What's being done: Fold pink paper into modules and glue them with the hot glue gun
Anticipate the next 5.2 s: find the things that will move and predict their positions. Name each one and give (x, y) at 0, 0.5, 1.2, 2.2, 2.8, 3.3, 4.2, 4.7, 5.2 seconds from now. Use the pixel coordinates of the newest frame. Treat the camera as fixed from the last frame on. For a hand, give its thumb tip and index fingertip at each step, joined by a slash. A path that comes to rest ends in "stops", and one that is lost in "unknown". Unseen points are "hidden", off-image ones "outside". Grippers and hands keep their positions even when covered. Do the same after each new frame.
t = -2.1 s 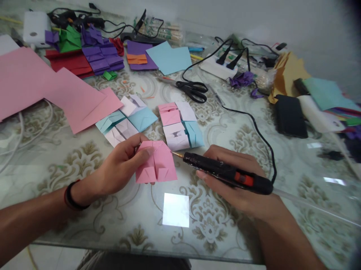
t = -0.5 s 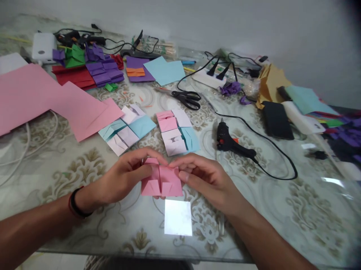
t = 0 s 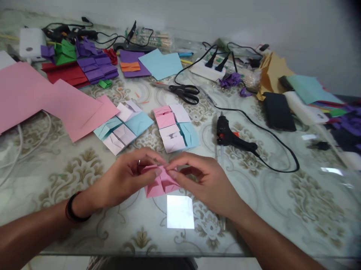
folded pink paper module: (160, 181) (160, 179) (160, 186) (158, 184) (158, 181) (161, 177) (158, 177) (155, 178) (164, 173)
left hand: (162, 172)/(165, 166) (162, 173)/(163, 164) (161, 176)/(154, 186) (159, 175)/(154, 185) (161, 176)/(153, 185) (160, 172)/(153, 185) (163, 178)/(158, 186) (158, 179)/(152, 189) (163, 172)/(160, 179)
right hand: (168, 171)/(167, 174) (165, 173)/(172, 176) (172, 167)/(172, 180) (170, 170)/(173, 183) (164, 175)/(182, 189) (167, 171)/(177, 185) (161, 177)/(172, 186) (159, 180)/(167, 188) (160, 188)/(164, 186)

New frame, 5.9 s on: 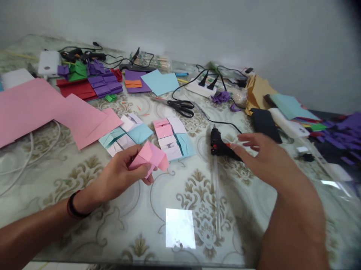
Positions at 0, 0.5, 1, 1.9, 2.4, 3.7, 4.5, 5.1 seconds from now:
folded pink paper module: (150, 158) (155, 158) (149, 153) (149, 151) (148, 151) (147, 151) (151, 155) (154, 158)
black hot glue gun: (222, 147) (233, 140) (238, 146) (199, 179) (200, 179) (202, 175) (204, 171) (197, 176)
left hand: (153, 165)/(152, 166) (151, 165)/(150, 167) (141, 159)/(140, 164) (135, 157)/(143, 152) (136, 157)/(144, 153) (137, 158)/(141, 156) unknown
right hand: (231, 145)/(235, 140) (233, 152)/(234, 143) (217, 149)/(216, 153) (180, 180)/(193, 187) (180, 181)/(196, 188) (185, 176)/(199, 185) (186, 172)/(200, 182) (180, 178)/(192, 183)

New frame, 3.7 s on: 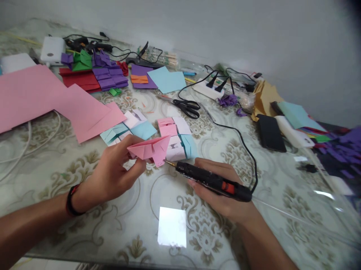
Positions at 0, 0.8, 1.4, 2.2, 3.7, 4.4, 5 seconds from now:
folded pink paper module: (151, 150) (155, 154) (158, 158) (159, 159) (150, 147) (152, 150) (159, 158)
black hot glue gun: (212, 181) (215, 177) (207, 181) (203, 181) (211, 179) (247, 140) (223, 150)
right hand: (189, 179)/(204, 190) (191, 175)/(204, 187) (184, 181)/(196, 187) (184, 182)/(199, 192) (187, 180)/(203, 190) (224, 149)/(239, 150) (210, 159)/(212, 146)

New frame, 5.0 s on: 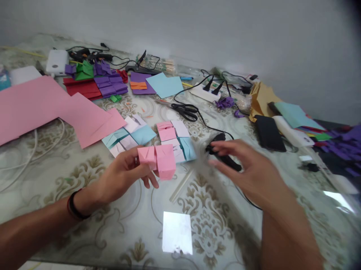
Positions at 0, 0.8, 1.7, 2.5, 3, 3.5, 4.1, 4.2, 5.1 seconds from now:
folded pink paper module: (158, 160) (165, 173) (161, 182) (161, 178) (160, 188) (160, 191) (165, 190) (166, 189) (184, 172)
left hand: (157, 165)/(158, 170) (165, 183)/(168, 186) (167, 189)/(165, 194) (164, 184)/(159, 189) (166, 181)/(153, 192) (165, 184)/(153, 193) (164, 184)/(160, 193) (165, 184)/(164, 191) (154, 160)/(140, 183)
right hand: (209, 160)/(210, 147) (167, 182)/(168, 187) (165, 186)/(169, 194) (177, 177)/(181, 186) (180, 174)/(181, 185) (165, 190)/(176, 199) (169, 184)/(184, 198) (171, 180)/(184, 197) (185, 175)/(194, 181)

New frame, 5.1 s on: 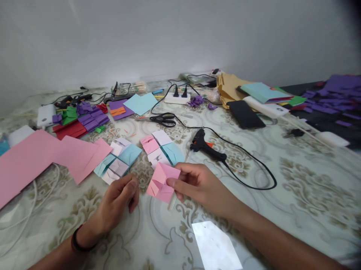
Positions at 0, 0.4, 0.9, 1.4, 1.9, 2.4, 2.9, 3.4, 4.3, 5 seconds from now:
folded pink paper module: (163, 181) (161, 181) (149, 204) (151, 201) (150, 199) (149, 195) (147, 192) (150, 198) (143, 188) (140, 189)
black hot glue gun: (205, 146) (205, 146) (205, 146) (205, 146) (205, 146) (205, 146) (205, 146) (205, 146) (205, 146) (199, 157)
left hand: (138, 178)/(132, 203) (146, 185)/(149, 181) (148, 192)/(151, 194) (149, 191)/(151, 196) (147, 190)/(148, 195) (146, 186)/(148, 190) (142, 183)/(144, 187) (146, 188)/(149, 193) (139, 178)/(135, 193) (139, 180)/(129, 192)
right hand: (162, 185)/(175, 187) (161, 180)/(164, 184) (151, 212)/(160, 221) (151, 209)/(163, 220) (149, 200)/(156, 214) (151, 194)/(154, 211) (153, 193)/(160, 212) (151, 199)/(162, 217) (189, 146)/(191, 157) unknown

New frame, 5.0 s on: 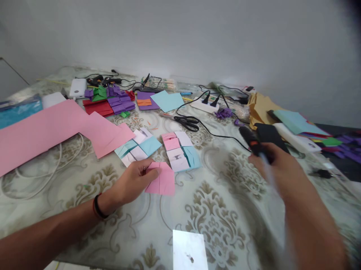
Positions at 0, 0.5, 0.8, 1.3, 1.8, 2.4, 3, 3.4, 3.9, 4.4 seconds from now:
black hot glue gun: (226, 166) (222, 172) (208, 180) (201, 182) (202, 183) (204, 181) (205, 181) (205, 181) (199, 186) (199, 186)

